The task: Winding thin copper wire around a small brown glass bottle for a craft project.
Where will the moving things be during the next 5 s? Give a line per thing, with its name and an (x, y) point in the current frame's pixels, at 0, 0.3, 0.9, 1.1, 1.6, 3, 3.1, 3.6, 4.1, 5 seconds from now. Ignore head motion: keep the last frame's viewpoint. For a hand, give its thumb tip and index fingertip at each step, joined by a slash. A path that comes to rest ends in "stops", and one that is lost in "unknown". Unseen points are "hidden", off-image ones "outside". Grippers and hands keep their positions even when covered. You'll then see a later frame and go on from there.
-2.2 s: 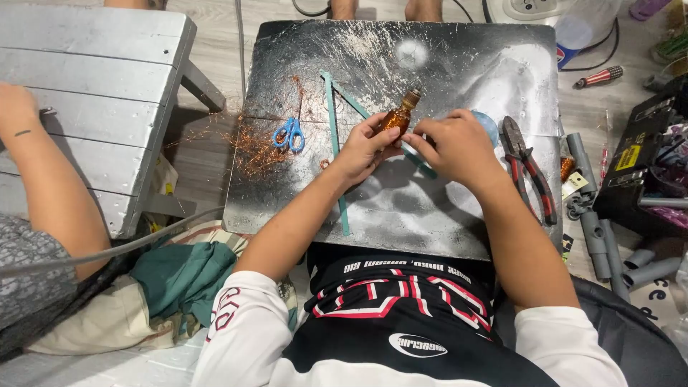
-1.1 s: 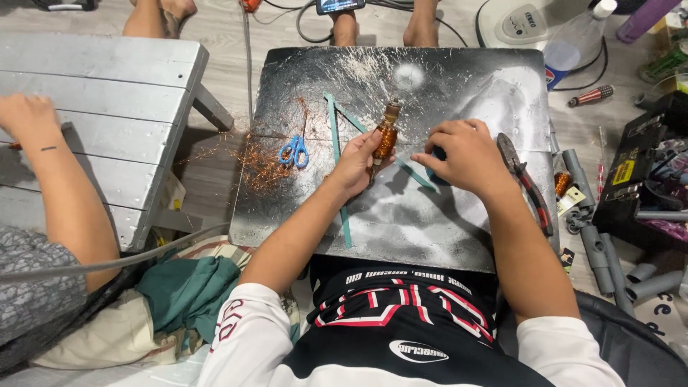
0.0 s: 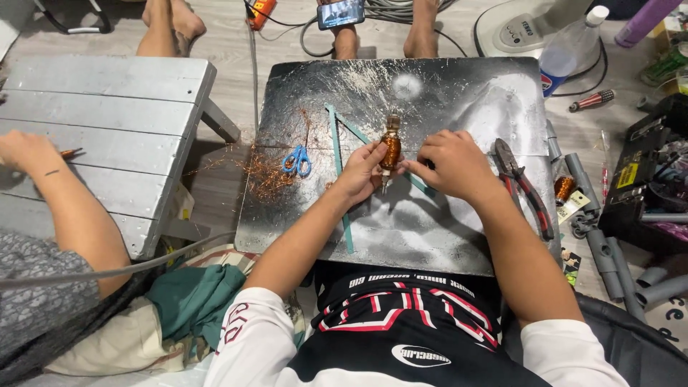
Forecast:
copper-wire-wound bottle-shaped core: (390, 149) (385, 149) (389, 148) (387, 145) (377, 146) (375, 144) (377, 143) (377, 140) (373, 140) (376, 154)
blue wire spool: (442, 168) (441, 164) (439, 162) (436, 165) (435, 158) (452, 151) (453, 150) stops
left hand: (385, 144)/(393, 148) (380, 137)/(394, 143) (384, 144)/(394, 147) (378, 136)/(390, 141) (376, 138)/(384, 137) (380, 140)/(382, 141) (379, 141)/(382, 141) (374, 139)/(383, 138) (365, 129)/(385, 133) (374, 134)/(388, 151)
right hand: (405, 164)/(422, 168) (404, 164)/(417, 158) (404, 163)/(414, 156) (404, 166)/(408, 163) (408, 157)/(411, 143) (402, 156)/(401, 152) (402, 153)/(401, 150) (401, 149)/(402, 147) (401, 150)/(403, 150) (400, 157)/(405, 157)

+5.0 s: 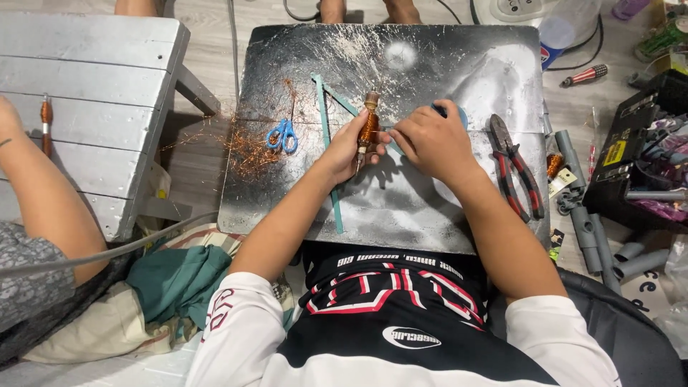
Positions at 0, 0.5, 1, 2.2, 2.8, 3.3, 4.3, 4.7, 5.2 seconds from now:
blue wire spool: (447, 120) (449, 122) (449, 121) (447, 120) (452, 115) (460, 119) (469, 122) stops
left hand: (367, 107)/(380, 126) (369, 112)/(381, 128) (372, 111)/(383, 126) (372, 111)/(383, 127) (370, 110)/(381, 127) (371, 109)/(372, 122) (384, 122)/(382, 121) (374, 115)/(376, 119) (383, 123)/(387, 131)
right hand: (394, 132)/(399, 133) (395, 133)/(399, 133) (396, 133)/(400, 135) (395, 134)/(401, 135) (400, 129)/(404, 130) (434, 108)/(440, 106) (392, 126)/(407, 131) (393, 125)/(407, 130) (401, 126)/(415, 126)

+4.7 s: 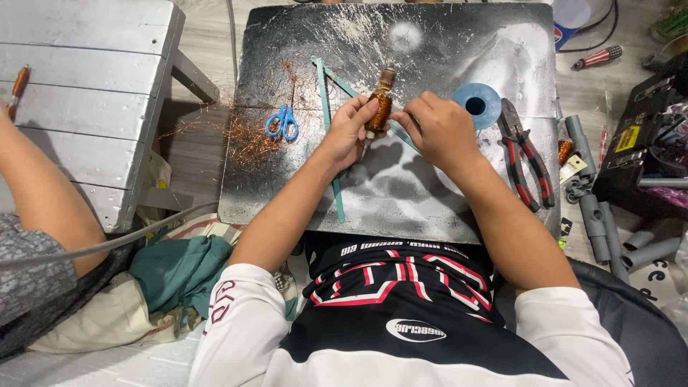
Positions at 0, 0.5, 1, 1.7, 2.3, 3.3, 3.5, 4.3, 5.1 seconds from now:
blue wire spool: (475, 106) (475, 106) (475, 106) (475, 106) (475, 106) (473, 111) (473, 112) (459, 125) (462, 117)
left hand: (376, 102)/(378, 106) (385, 110)/(389, 118) (384, 105)/(391, 110) (388, 113)/(382, 107) (384, 109)/(377, 106) (383, 108)/(387, 109) (383, 104)/(387, 103) (386, 106)/(387, 109) (379, 94)/(385, 105)
right hand: (395, 112)/(410, 117) (403, 113)/(418, 113) (407, 114)/(420, 118) (408, 113)/(419, 116) (407, 114)/(418, 116) (407, 115)/(421, 116) (408, 112)/(421, 114) (415, 119)/(430, 123) (416, 114)/(417, 118)

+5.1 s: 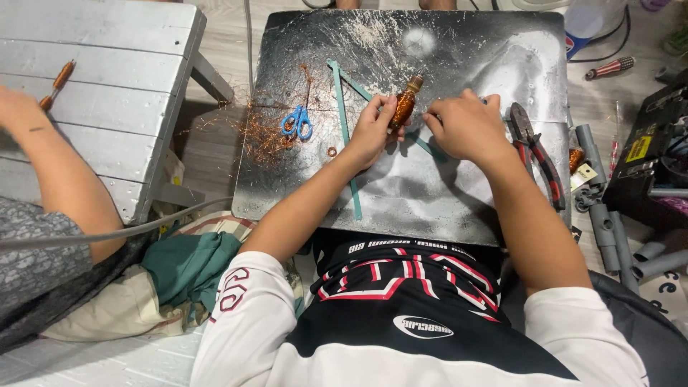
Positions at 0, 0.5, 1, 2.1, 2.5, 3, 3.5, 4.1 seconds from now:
blue wire spool: (475, 120) (458, 141) stops
right hand: (430, 116)/(431, 121) (420, 114)/(433, 128) (414, 117)/(437, 128) (411, 120)/(426, 126) (410, 120)/(425, 125) (411, 115)/(426, 123) (412, 116)/(416, 115) (410, 117)/(411, 90)

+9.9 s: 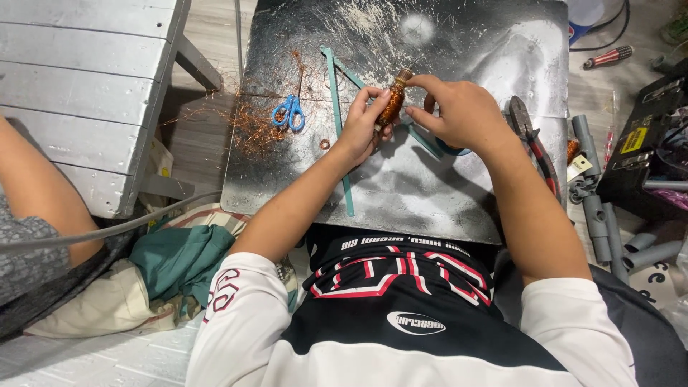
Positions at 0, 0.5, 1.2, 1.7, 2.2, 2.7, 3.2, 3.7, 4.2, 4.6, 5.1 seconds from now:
right hand: (411, 111)/(408, 83) (410, 111)/(408, 83) (407, 110)/(403, 89) (408, 109)/(401, 95) (408, 109)/(402, 96) (408, 111)/(402, 94) (412, 113)/(405, 95) (414, 111)/(408, 93) (414, 109)/(409, 93) (414, 108)/(409, 94) (413, 112)/(409, 99)

